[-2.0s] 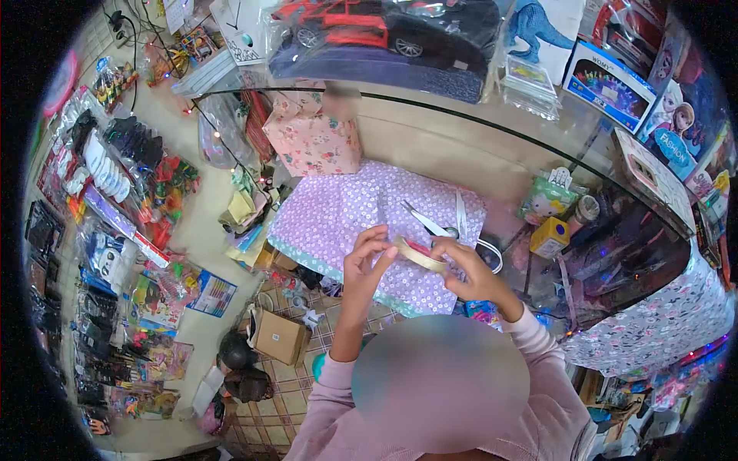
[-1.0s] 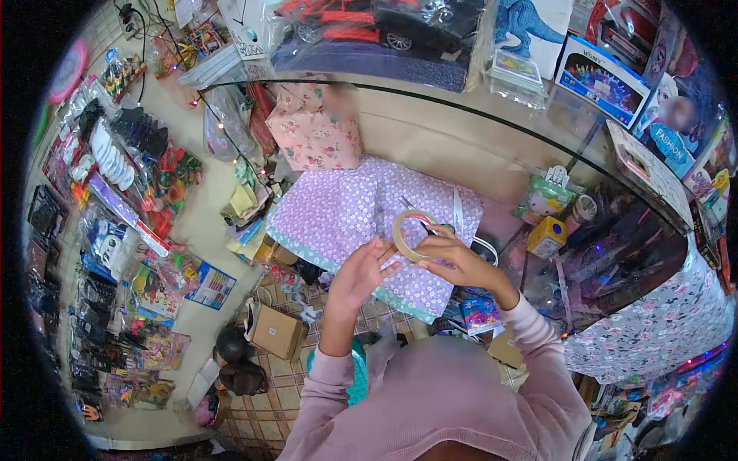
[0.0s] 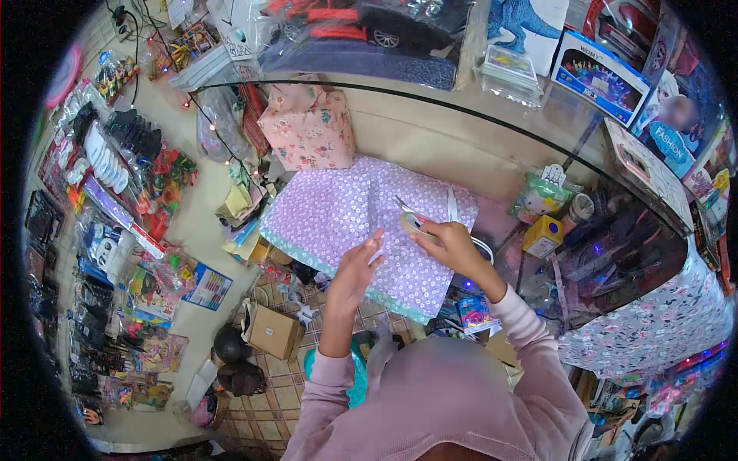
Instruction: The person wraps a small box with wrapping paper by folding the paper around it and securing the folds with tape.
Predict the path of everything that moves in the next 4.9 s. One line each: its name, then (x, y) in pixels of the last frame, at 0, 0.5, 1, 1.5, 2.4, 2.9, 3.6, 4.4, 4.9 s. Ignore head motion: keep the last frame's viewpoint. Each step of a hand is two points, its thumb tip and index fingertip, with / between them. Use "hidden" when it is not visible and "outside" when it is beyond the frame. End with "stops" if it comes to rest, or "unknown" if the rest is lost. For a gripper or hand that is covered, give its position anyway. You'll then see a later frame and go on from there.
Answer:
roll of clear tape: (412, 225) (401, 236) (390, 232) (382, 230) (391, 226) (388, 223) (391, 224) (388, 208) (311, 214)
black-handled scissors: (413, 214) (413, 214) (413, 214) (420, 222) (425, 220) (433, 196) (417, 198) (439, 191) (344, 190)
left hand: (368, 243)/(379, 240) (333, 225)/(340, 225) (359, 185)/(368, 183) (370, 181)/(380, 184) (384, 195)/(389, 183) (378, 190)/(381, 179) (379, 187)/(387, 178) (400, 220)/(389, 219) (320, 227)/(310, 225)
right hand: (415, 239)/(423, 237) (410, 239)/(409, 245) (397, 253)/(395, 241) (433, 232)/(432, 228) (434, 242)/(440, 226) (461, 230)/(446, 189) (441, 220)/(436, 200) (440, 206)/(446, 191) (351, 211)/(361, 206)

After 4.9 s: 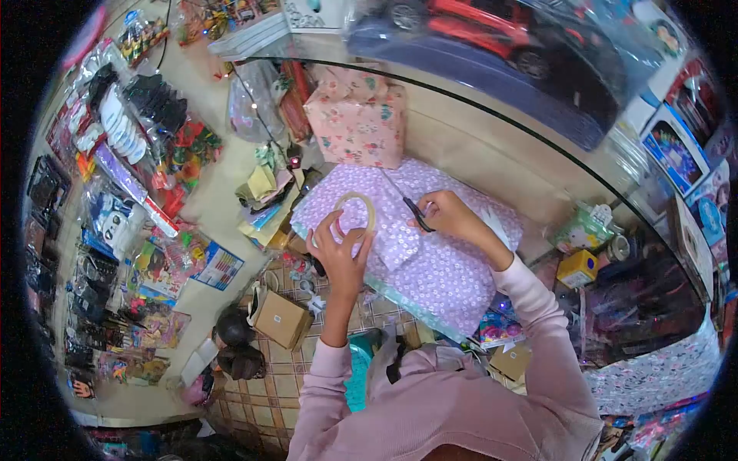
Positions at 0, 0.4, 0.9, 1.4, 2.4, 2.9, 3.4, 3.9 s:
roll of clear tape: (354, 216) (330, 195) stops
black-handled scissors: (409, 204) (354, 187) (351, 200) (352, 183) (349, 186) (347, 179) (348, 172) (347, 192)
left hand: (371, 237)/(361, 234) (330, 209)/(325, 203) (286, 194)/(297, 184) (288, 198)/(282, 181) (306, 197)/(300, 173) (312, 196)/(305, 169) (301, 197)/(287, 166) (306, 218)/(295, 183)
right hand: (409, 225)/(418, 219) (355, 205)/(363, 177) (354, 210)/(356, 190) (361, 201)/(362, 182) (379, 200)/(365, 189) (377, 188)/(363, 182) (356, 190)/(363, 179) (320, 176)/(316, 167)

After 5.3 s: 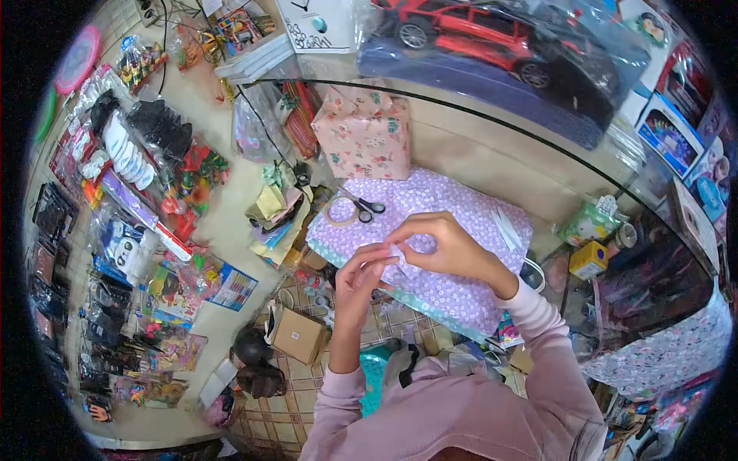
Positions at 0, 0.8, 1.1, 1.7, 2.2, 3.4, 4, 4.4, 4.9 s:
small box wrapped in purple floral paper: (406, 260) (406, 260) (406, 260) (406, 260) (411, 242) (416, 243) (423, 236) stops
left hand: (380, 265)/(387, 254) (419, 294)/(422, 284) (430, 296)/(430, 286) (405, 289)/(407, 285) (389, 279)/(377, 254) (410, 260)/(407, 229) (412, 239)/(399, 211) (415, 233)/(408, 207) (416, 234)/(414, 218)
right hand: (402, 252)/(392, 243) (435, 286)/(436, 282) (451, 285)/(453, 280) (435, 276)/(437, 271) (423, 266)/(417, 237) (433, 247)/(446, 185) (435, 230)/(459, 167) (434, 241)/(461, 180) (432, 249)/(456, 188)

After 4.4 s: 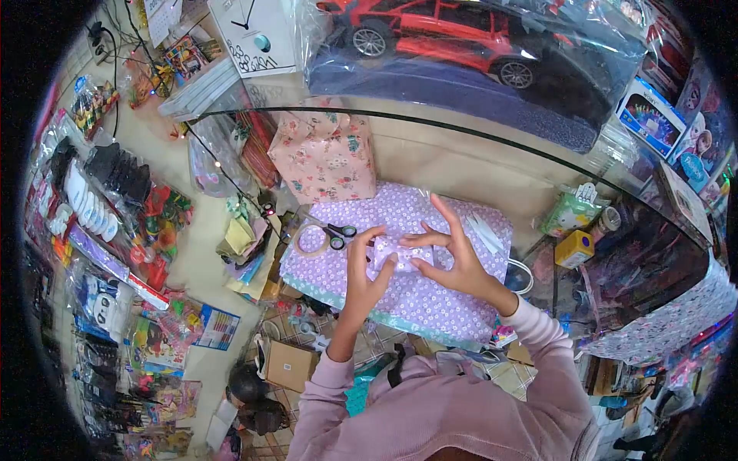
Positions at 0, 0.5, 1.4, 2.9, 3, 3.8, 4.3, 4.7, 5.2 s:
small box wrapped in purple floral paper: (401, 256) (401, 256) (408, 247) (406, 250) (405, 250) (405, 248) (407, 245) stops
left hand: (393, 258)/(382, 231) (394, 258)/(390, 242) (405, 269)/(400, 246) (410, 261)/(383, 231) (411, 262)/(384, 231) (411, 261)/(398, 240) (410, 258)/(403, 245) stops
right hand: (415, 265)/(436, 196) (414, 273)/(431, 205) (438, 237)/(433, 224) (408, 245)/(433, 243) (408, 244)/(434, 241) (406, 243)/(429, 237) (413, 239)/(429, 237) (423, 240)/(437, 232) (424, 245)/(447, 232)

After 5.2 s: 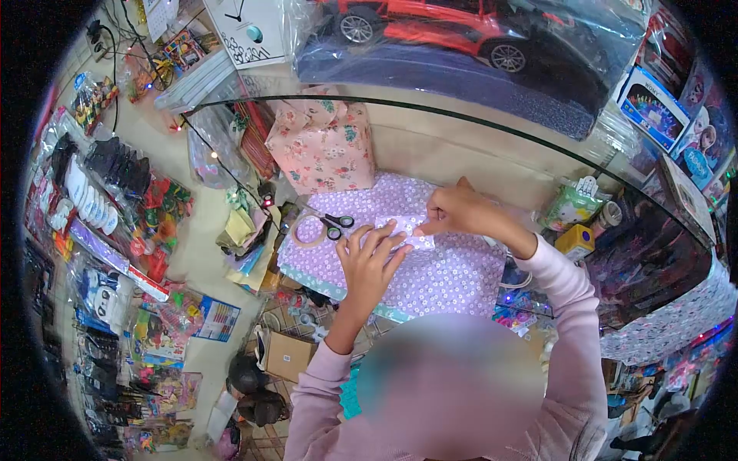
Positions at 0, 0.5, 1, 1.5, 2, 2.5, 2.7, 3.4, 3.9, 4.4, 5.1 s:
small box wrapped in purple floral paper: (405, 234) (406, 239) (404, 243) (391, 236) (405, 242) (406, 242) (400, 241) (396, 239) (397, 241) (399, 246) (398, 247)
left hand: (407, 250)/(400, 238) (407, 257)/(401, 244) (405, 261)/(398, 246) (326, 258)/(334, 206) (345, 261)/(370, 202) (385, 260)/(379, 206) (390, 253)/(373, 216) (382, 245)/(382, 238) (370, 243)/(369, 240) (391, 242)/(388, 235) (388, 239)/(386, 234)
right hand: (420, 236)/(444, 223) (426, 243)/(446, 237) (442, 237)/(438, 221) (401, 241)/(397, 213) (399, 255)/(400, 237) (401, 248)/(401, 238) (399, 245)/(400, 237) (398, 234)/(402, 228) (401, 244)/(402, 227) (408, 249)/(404, 230) (410, 251)/(401, 236)

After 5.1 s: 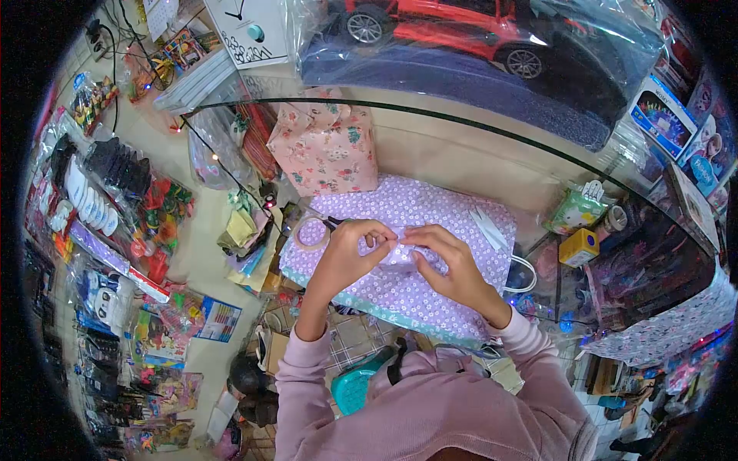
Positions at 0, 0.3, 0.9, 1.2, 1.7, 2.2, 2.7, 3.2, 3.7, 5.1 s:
small box wrapped in purple floral paper: (404, 254) (403, 253) (403, 253) (402, 251) (401, 249) (404, 254) (409, 273) (382, 266) (384, 286) (396, 282)
left hand: (393, 245)/(391, 239) (393, 247)/(391, 241) (390, 251)/(367, 222) (388, 248)/(362, 225) (383, 243)/(376, 226) (378, 248)/(382, 230) (361, 263)/(374, 262) (392, 309)/(365, 271) (363, 300)/(361, 280) (382, 285)/(379, 263)
right hand: (416, 257)/(407, 242) (418, 261)/(405, 243) (418, 265)/(404, 248) (418, 264)/(403, 246) (415, 264)/(401, 246) (410, 269)/(411, 234) (426, 293)/(413, 254) (428, 304)/(440, 234) (408, 322)/(407, 262) (396, 292)/(388, 269)

